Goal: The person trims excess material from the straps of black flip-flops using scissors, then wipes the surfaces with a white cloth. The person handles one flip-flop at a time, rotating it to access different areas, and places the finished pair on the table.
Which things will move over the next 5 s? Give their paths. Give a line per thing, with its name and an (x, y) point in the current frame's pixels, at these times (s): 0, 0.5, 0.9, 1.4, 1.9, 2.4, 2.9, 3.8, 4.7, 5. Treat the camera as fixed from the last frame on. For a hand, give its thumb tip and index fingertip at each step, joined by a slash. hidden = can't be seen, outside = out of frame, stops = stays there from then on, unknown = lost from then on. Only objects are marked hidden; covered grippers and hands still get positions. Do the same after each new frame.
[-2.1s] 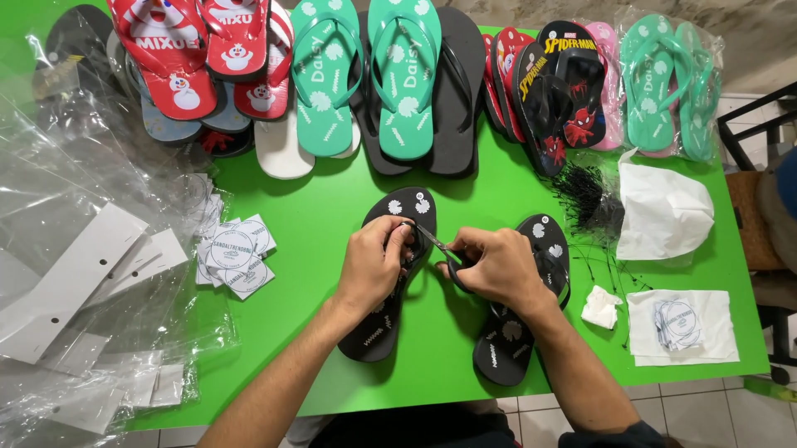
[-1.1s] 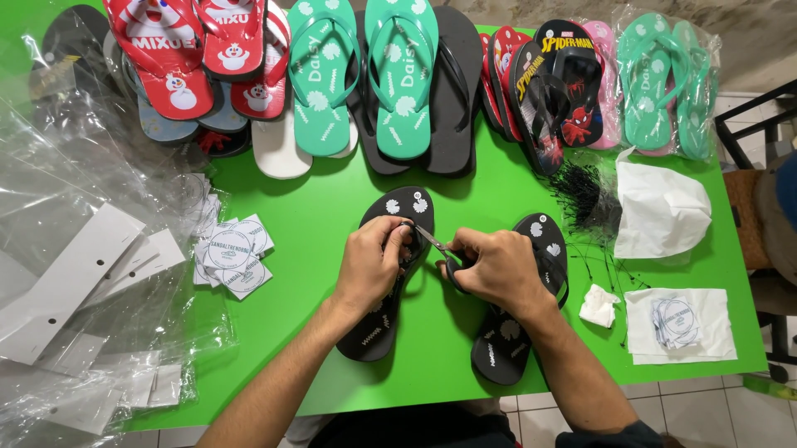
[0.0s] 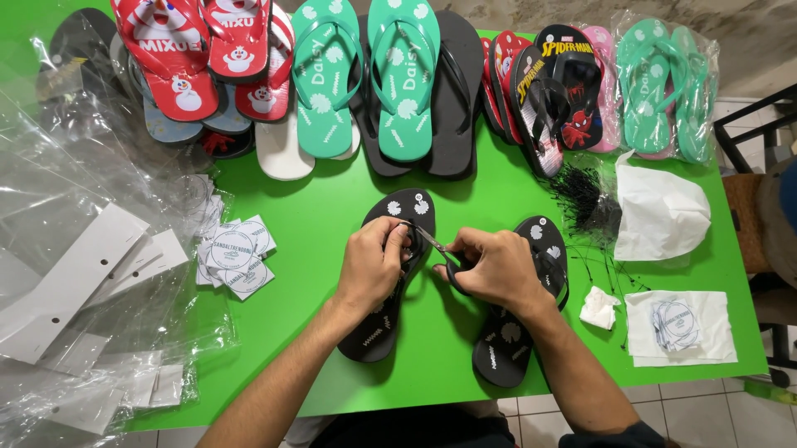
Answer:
black-handled scissors: (445, 254) (446, 255) (449, 252) (447, 254) (448, 253) (445, 251) (452, 250) (462, 243) (491, 231) (492, 238)
black Daisy flip-flop: (387, 275) (387, 276) (387, 275) (388, 277) (388, 277) (389, 276) (389, 276) (390, 276) (413, 287) (408, 292)
left hand: (400, 224)/(408, 230) (402, 227)/(409, 232) (400, 226)/(409, 230) (401, 228)/(409, 231) (401, 227)/(410, 231) (403, 227)/(409, 231) (402, 227)/(409, 231) (399, 225)/(410, 227) (431, 269)/(440, 269) (401, 229)/(393, 238)
right hand: (444, 268)/(455, 254) (456, 269)/(456, 252) (451, 263)/(460, 250) (462, 273)/(457, 250) (464, 268)/(460, 250) (460, 269)/(457, 251) (453, 260)/(462, 249) (455, 255)/(466, 241) (461, 235)/(478, 216) (459, 243)/(475, 221)

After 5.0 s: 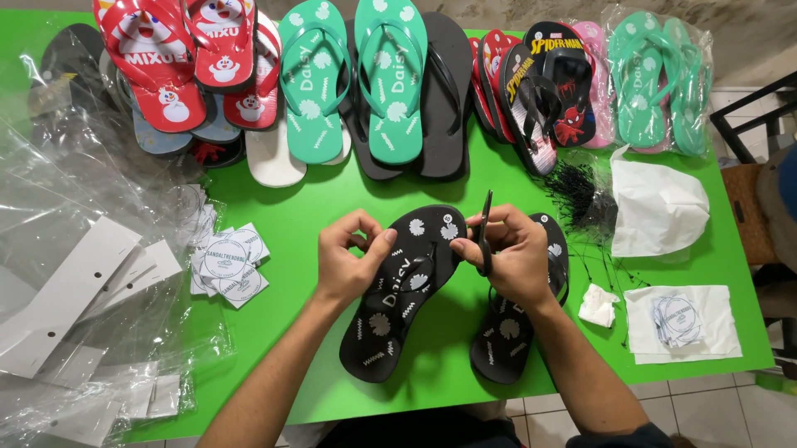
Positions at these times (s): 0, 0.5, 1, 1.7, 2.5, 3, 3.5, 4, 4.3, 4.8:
black-handled scissors: (484, 236) (459, 264) (477, 243) (476, 237) (485, 243) (494, 233) (450, 280) (455, 283) (454, 281) (452, 271)
black Daisy flip-flop: (402, 292) (398, 325) (410, 307) (420, 304) (417, 299) (420, 277) (412, 274) stops
left hand: (393, 230)/(385, 239) (429, 270)/(408, 239) (375, 219)/(376, 245) (445, 289)/(433, 257) (407, 271)/(430, 240) (401, 239)/(404, 226) (381, 237)/(383, 225) (382, 240)/(383, 223) (382, 239)/(383, 219) (376, 244)/(379, 219)
right hand: (452, 242)/(468, 219) (436, 267)/(443, 250) (448, 250)/(461, 229) (449, 236)/(467, 220) (453, 241)/(473, 225) (456, 246)/(475, 221) (418, 298)/(433, 266) (426, 290)/(437, 265) stops

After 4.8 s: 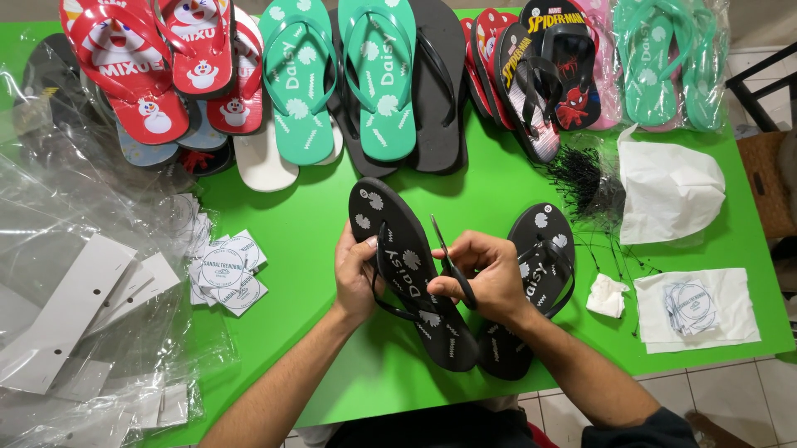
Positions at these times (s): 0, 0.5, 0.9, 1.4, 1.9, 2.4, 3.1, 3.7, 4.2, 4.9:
black-handled scissors: (453, 266) (448, 274) (450, 265) (447, 274) (447, 274) (448, 266) (463, 235) (457, 238) (512, 210) (594, 260)
black Daisy flip-flop: (411, 274) (411, 273) (407, 270) (407, 270) (407, 270) (408, 268) (413, 256) (410, 260) (388, 246) (370, 235)
left hand: (374, 242)/(375, 216) (374, 242)/(374, 218) (370, 240)/(369, 219) (370, 240)/(370, 220) (370, 240)/(370, 220) (370, 239)/(371, 212) (363, 225)/(376, 206) (382, 216)/(378, 218) (337, 196)/(346, 226) (324, 192)/(322, 208)
right hand: (424, 286)/(435, 255) (421, 289)/(435, 259) (422, 282)/(433, 252) (419, 288)/(432, 258) (420, 288)/(433, 258) (422, 283)/(433, 255) (432, 248)/(446, 226) (430, 250)/(442, 227) (473, 217)/(491, 198) (565, 268)/(587, 236)

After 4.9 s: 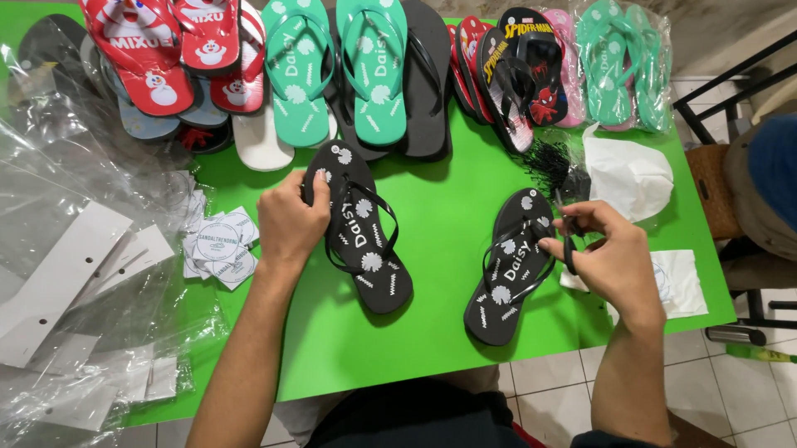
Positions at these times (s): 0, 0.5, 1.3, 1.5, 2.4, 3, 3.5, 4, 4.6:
black-handled scissors: (567, 236) (585, 239) (545, 220) (530, 201) (483, 193) (491, 180) (484, 196) (473, 217) (462, 228)
black Daisy flip-flop: (357, 228) (351, 227) (347, 233) (335, 222) stops
black Daisy flip-flop: (511, 266) (511, 266) (485, 274) (460, 265) (417, 233) (419, 232) (437, 238) (434, 253) (430, 267)
left hand: (321, 175)/(316, 192) (316, 177)/(300, 184) (330, 171)/(308, 153) (404, 216)/(407, 173) (391, 204)/(448, 213) (412, 229)/(443, 219) (408, 218)/(432, 192) (426, 222)/(421, 200) (433, 216)/(423, 211)
right hand: (541, 245)/(560, 216) (560, 249)/(575, 224) (510, 236)/(521, 211) (490, 220)/(502, 194) (449, 200)/(464, 180) (455, 189)/(469, 165) (451, 205)/(469, 174) (440, 221)/(464, 191) (432, 226)/(453, 199)

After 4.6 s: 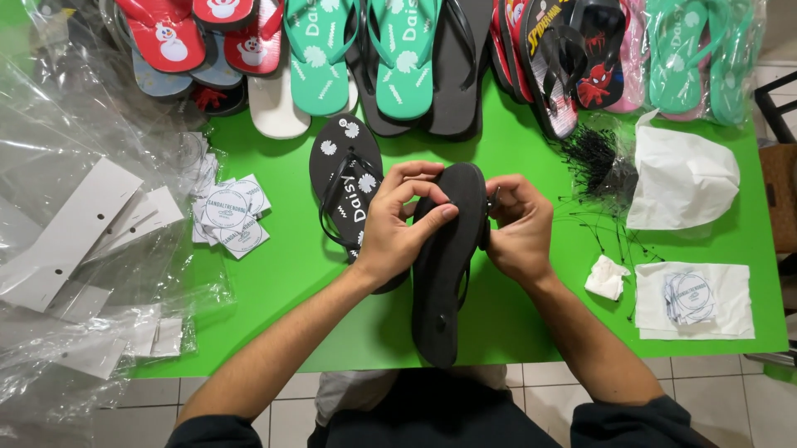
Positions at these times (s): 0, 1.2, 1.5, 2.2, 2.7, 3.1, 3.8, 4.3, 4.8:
black-handled scissors: (486, 221) (491, 199) (494, 195) (498, 211) (501, 209) (512, 193) (501, 205) stops
black Daisy flip-flop: (446, 260) (443, 261) (439, 260) (429, 264) (427, 261) (427, 243) (427, 243) (425, 249) (426, 250)
left hand: (454, 207)/(444, 200) (438, 200)/(445, 195) (443, 201)/(452, 194) (443, 199)/(452, 193) (438, 201)/(445, 190) (443, 217)/(450, 178) (434, 204)/(432, 161) (450, 224)/(435, 169) (452, 213)/(442, 189)
right hand: (453, 216)/(479, 190) (465, 208)/(452, 188) (460, 222)/(466, 193) (454, 239)/(480, 197) (454, 239)/(481, 200) (474, 209)/(492, 187) (457, 224)/(481, 192) (464, 220)/(482, 195) (463, 222)/(476, 200)

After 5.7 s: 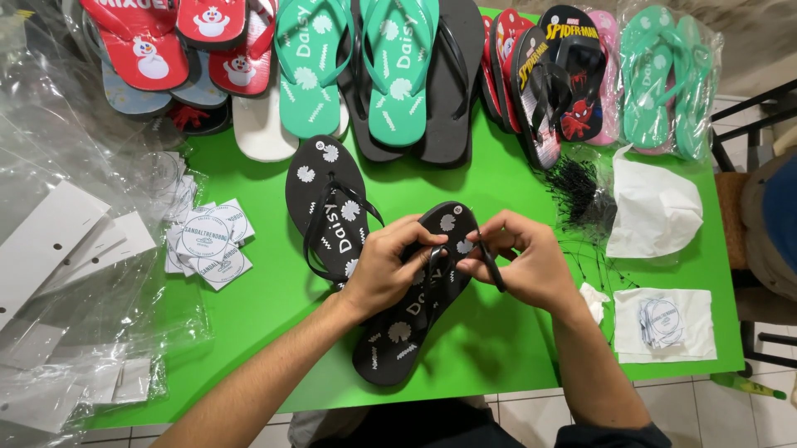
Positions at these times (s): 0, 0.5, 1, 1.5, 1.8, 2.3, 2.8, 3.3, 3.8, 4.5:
black-handled scissors: (487, 256) (494, 264) (488, 273) (486, 274) stops
right hand: (461, 268)/(468, 240) (484, 284)/(502, 267) (477, 286)/(494, 273) (479, 280)/(497, 276) (478, 279)/(496, 278) (471, 286)/(492, 273) (467, 292)/(491, 273) (471, 286)/(490, 274) (464, 292)/(491, 273) (465, 293)/(491, 275)

